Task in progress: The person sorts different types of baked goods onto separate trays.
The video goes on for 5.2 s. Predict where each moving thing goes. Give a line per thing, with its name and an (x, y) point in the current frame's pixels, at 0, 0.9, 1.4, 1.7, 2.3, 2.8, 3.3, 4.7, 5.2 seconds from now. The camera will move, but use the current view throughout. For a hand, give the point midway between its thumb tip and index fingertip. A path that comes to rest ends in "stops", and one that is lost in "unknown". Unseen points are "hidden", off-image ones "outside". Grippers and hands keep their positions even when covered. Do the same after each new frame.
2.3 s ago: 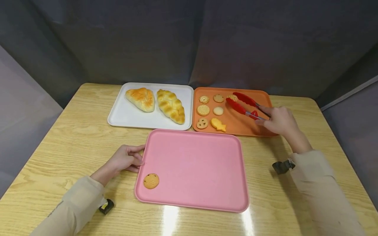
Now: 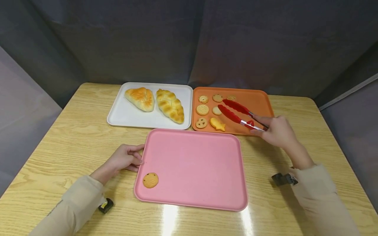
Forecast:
red kitchen tongs: (246, 118) (224, 137) (213, 148) (205, 156) (190, 165) (182, 170) (179, 171) (189, 165) (199, 158)
round chocolate chip cookie: (151, 180) (151, 180) (151, 180) (151, 180) (151, 180) (151, 180) (151, 180) (160, 168) (169, 158)
right hand: (255, 123) (236, 140) (224, 151) (215, 158) (201, 165) (193, 169) (191, 171) (202, 165) (210, 159)

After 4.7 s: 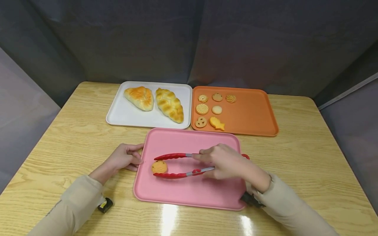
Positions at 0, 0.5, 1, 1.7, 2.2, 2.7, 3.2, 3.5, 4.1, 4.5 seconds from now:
red kitchen tongs: (189, 165) (199, 158) (209, 152) (223, 145) (233, 142) (244, 137) (253, 130) (255, 127) (256, 121) (254, 120)
round chocolate chip cookie: (159, 168) (168, 158) (178, 149) (192, 140) (203, 135) (214, 128) (224, 120) (228, 117) (233, 109) (232, 109)
right hand: (202, 164) (210, 158) (222, 154) (235, 148) (246, 147) (256, 143) (265, 137) (266, 132) (266, 125) (264, 122)

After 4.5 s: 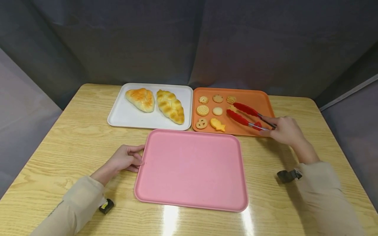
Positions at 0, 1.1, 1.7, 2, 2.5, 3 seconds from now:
red kitchen tongs: (255, 121) (263, 123) (279, 144) (287, 155) (294, 174) (295, 181)
right hand: (264, 123) (273, 129) (289, 150) (295, 162) (305, 178) (304, 183)

